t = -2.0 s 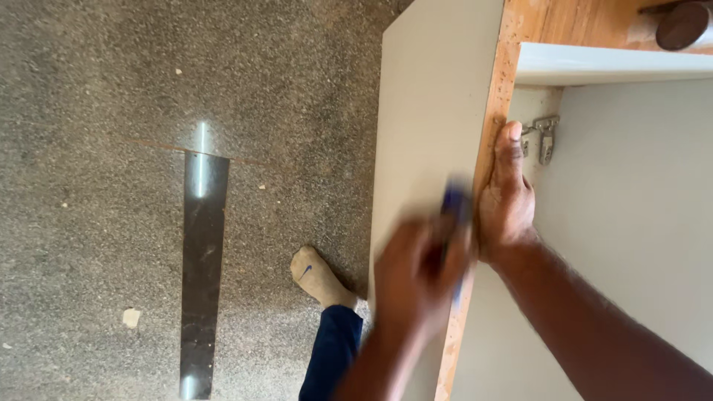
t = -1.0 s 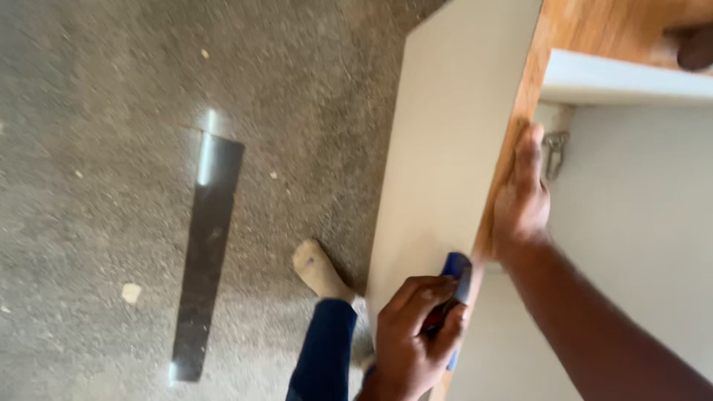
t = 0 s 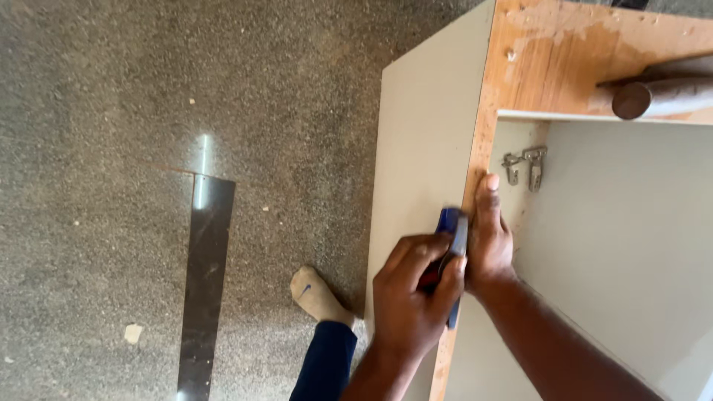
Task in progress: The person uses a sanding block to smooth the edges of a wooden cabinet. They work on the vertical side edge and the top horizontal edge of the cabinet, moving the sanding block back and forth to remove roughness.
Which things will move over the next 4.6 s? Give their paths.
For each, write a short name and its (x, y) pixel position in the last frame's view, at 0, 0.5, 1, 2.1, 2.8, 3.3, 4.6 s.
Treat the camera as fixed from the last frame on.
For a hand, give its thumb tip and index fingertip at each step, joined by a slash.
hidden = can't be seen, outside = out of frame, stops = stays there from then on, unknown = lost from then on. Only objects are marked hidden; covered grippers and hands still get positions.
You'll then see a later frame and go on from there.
blue sanding block (hand-plane-like tool): (450, 263) (454, 238) (461, 232) (473, 109) (496, 28) (483, 6) outside
left hand: (465, 229)/(453, 217) (471, 187)/(458, 169) (476, 183)/(461, 173) (479, 99)/(462, 97) (506, 14)/(488, 18) (502, 6)/(485, 11) outside

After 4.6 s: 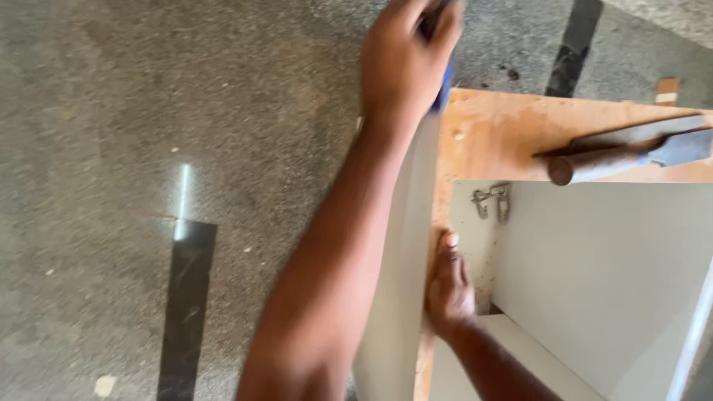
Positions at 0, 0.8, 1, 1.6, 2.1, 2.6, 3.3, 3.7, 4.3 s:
blue sanding block (hand-plane-like tool): (441, 45) (362, 328) (356, 338) (367, 380) outside (412, 340) outside outside outside
left hand: (458, 35)/(444, 42) (360, 315)/(358, 306) (352, 322)/(352, 311) (365, 368)/(364, 354) outside (416, 352)/(405, 339) outside outside/(401, 393) outside
right hand: (456, 239)/(438, 241) (437, 132)/(452, 87) (422, 170)/(427, 118) (457, 323)/(415, 304) outside (449, 319)/(408, 308) (448, 318)/(407, 303) (449, 317)/(409, 301) (449, 315)/(413, 302)

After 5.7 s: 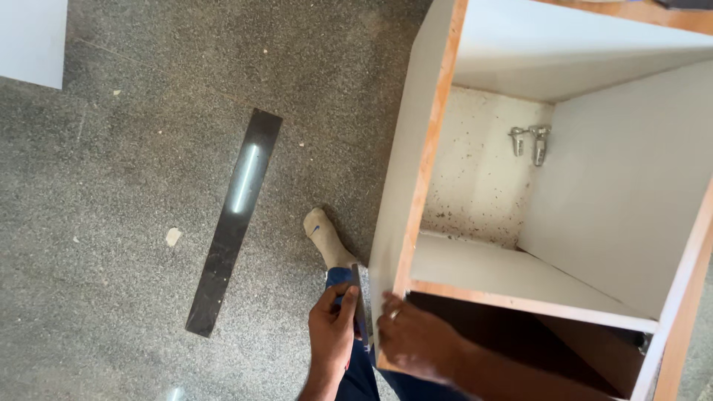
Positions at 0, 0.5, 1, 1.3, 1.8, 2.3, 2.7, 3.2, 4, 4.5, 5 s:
blue sanding block (hand-plane-like tool): (360, 306) (357, 374) (389, 385) (429, 397) outside outside outside outside outside outside outside
left hand: (354, 290)/(359, 289) (351, 356)/(356, 350) (391, 363)/(389, 359) (438, 378)/(426, 369) outside outside outside outside outside outside outside
right hand: (393, 340)/(398, 339) (414, 366)/(404, 337) (532, 325)/(522, 299) (649, 358)/(648, 348) (627, 396)/(619, 384) (626, 395)/(622, 400) (633, 399)/(628, 397) (637, 389)/(618, 383) outside/(701, 68) outside outside

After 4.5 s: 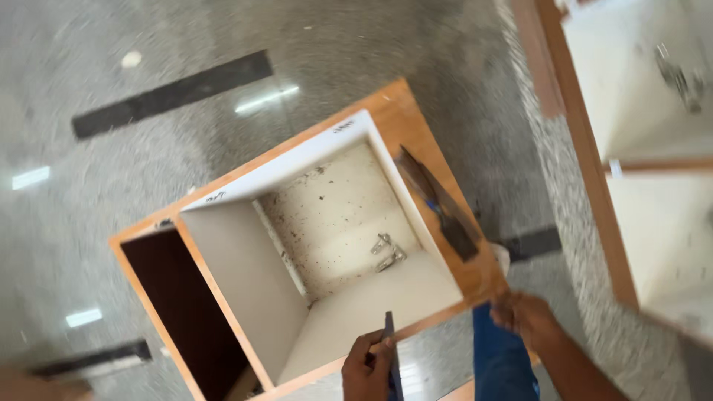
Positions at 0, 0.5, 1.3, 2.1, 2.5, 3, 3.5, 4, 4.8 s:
blue sanding block (hand-plane-like tool): (391, 358) (489, 354) (494, 323) (488, 330) (503, 318) (511, 310) (498, 332) (494, 311) (430, 323)
left hand: (387, 342)/(385, 338) (469, 347)/(463, 346) (491, 327)/(482, 323) (484, 331)/(471, 332) (502, 318)/(487, 320) (510, 309)/(498, 312) (489, 335)/(481, 334) (482, 314)/(478, 313) (431, 326)/(427, 324)
right hand: (499, 292)/(495, 299) (476, 272)/(452, 245) (433, 282)/(434, 264) (423, 309)/(430, 280) (425, 303)/(440, 274) (424, 308)/(438, 277) (427, 316)/(441, 284) (425, 310)/(437, 282) (426, 313)/(429, 285)

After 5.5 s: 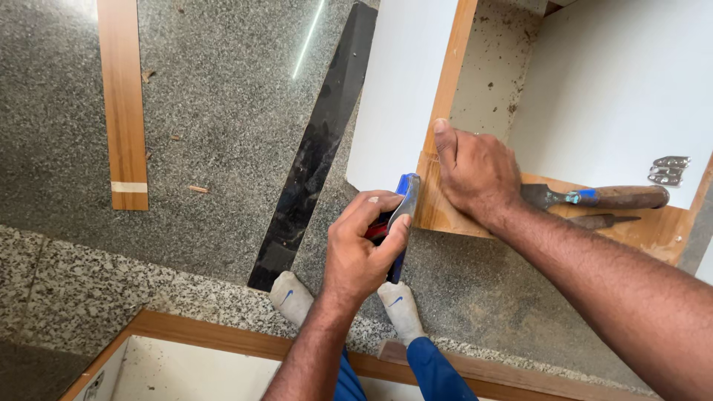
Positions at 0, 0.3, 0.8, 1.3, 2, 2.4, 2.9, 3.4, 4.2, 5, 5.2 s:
blue sanding block (hand-plane-like tool): (400, 226) (400, 224) (366, 215) (394, 228) (388, 222) (390, 219) (386, 251) (397, 229) (408, 198) (418, 140) (396, 242)
left hand: (405, 219)/(400, 203) (404, 217)/(400, 200) (362, 206)/(320, 172) (391, 219)/(389, 203) (389, 214)/(387, 197) (396, 217)/(397, 197) (397, 233)/(395, 215) (408, 209)/(401, 197) (422, 177)/(412, 166) (423, 142)/(413, 135) (408, 212)/(402, 203)

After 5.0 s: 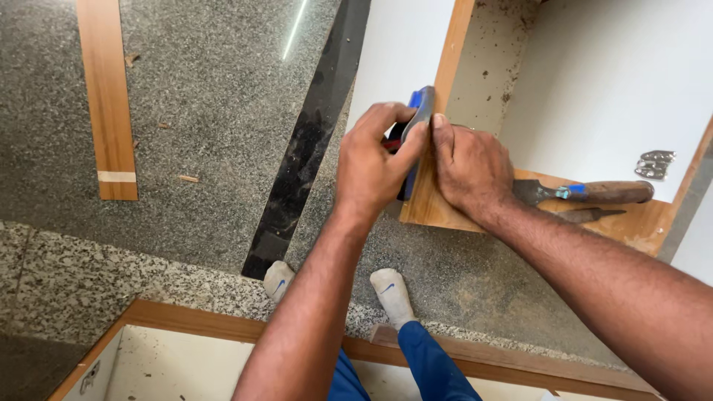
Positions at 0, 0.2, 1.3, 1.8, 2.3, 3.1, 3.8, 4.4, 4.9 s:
blue sanding block (hand-plane-like tool): (412, 141) (391, 244) (417, 151) (423, 123) (424, 85) (390, 226) (418, 114) (400, 179) (404, 184)
left hand: (418, 144)/(407, 137) (403, 214)/(396, 204) (420, 155)/(408, 147) (424, 126)/(411, 124) (431, 88)/(419, 83) (404, 206)/(397, 198) (424, 117)/(412, 110) (409, 174)/(400, 162) (414, 177)/(405, 163)
right hand: (439, 121)/(441, 159) (437, 118)/(445, 161) (442, 123)/(448, 160) (441, 119)/(446, 157) (442, 117)/(448, 159) (446, 119)/(453, 160) (443, 118)/(447, 151) (445, 116)/(454, 161) (451, 114)/(458, 158)

